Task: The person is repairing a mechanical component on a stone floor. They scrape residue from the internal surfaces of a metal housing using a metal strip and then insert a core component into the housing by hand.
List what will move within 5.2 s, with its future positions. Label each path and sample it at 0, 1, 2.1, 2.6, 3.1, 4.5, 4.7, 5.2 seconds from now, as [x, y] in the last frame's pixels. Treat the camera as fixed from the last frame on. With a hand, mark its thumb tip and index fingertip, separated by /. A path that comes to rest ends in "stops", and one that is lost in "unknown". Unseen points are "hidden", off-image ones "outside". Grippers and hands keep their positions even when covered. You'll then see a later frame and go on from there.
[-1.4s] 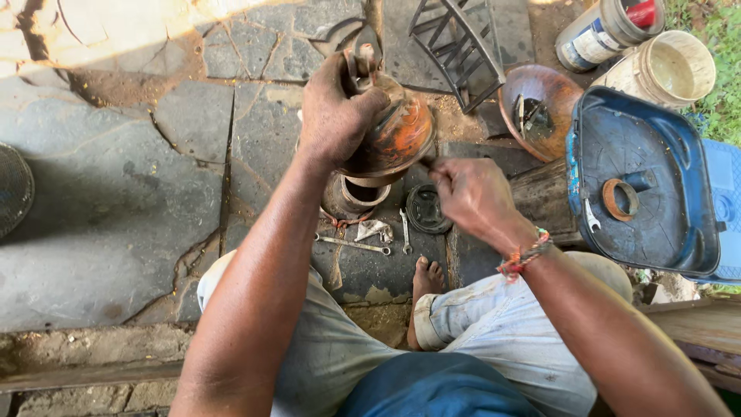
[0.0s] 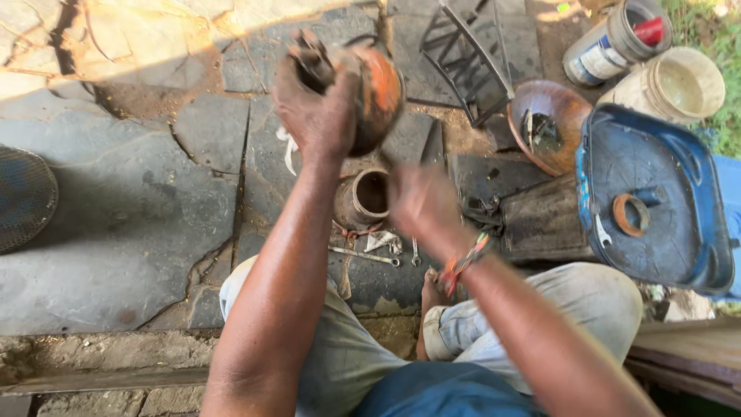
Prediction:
rusty orange metal housing: [359, 95] [375, 176] [395, 179] [396, 180] [394, 179] [399, 185] stops
thin metal scraping strip: hidden [391, 206] [395, 213] [388, 212] [404, 205] [396, 217] [396, 220] [430, 214]
left hand: [341, 73]/[315, 59] [372, 156]/[355, 153] [406, 174]/[387, 151] [405, 173]/[383, 141] [402, 175]/[390, 153] [419, 180]/[400, 159] [420, 183]/[403, 161] [421, 182]/[400, 146]
right hand: [400, 166]/[387, 147] [397, 210]/[393, 209] [419, 214]/[413, 215] [417, 212]/[405, 211] [417, 215]/[413, 217] [414, 232]/[411, 230] [417, 227]/[414, 228] [434, 201]/[429, 201]

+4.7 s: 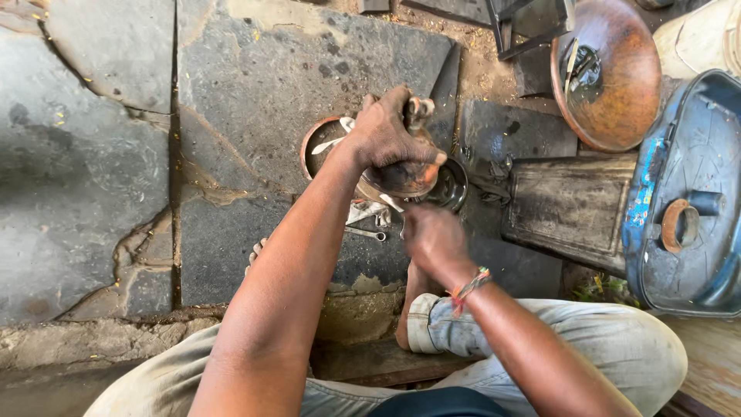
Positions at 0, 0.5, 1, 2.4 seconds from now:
thin metal scraping strip: [391, 203] [438, 198] [439, 179] [425, 199]
left hand: [436, 169]/[411, 117] [438, 170]/[412, 97] [413, 125]/[373, 111] [395, 129]/[378, 119]
right hand: [419, 219]/[415, 216] [446, 178]/[440, 179] [439, 172]/[431, 170] [443, 210]/[434, 205]

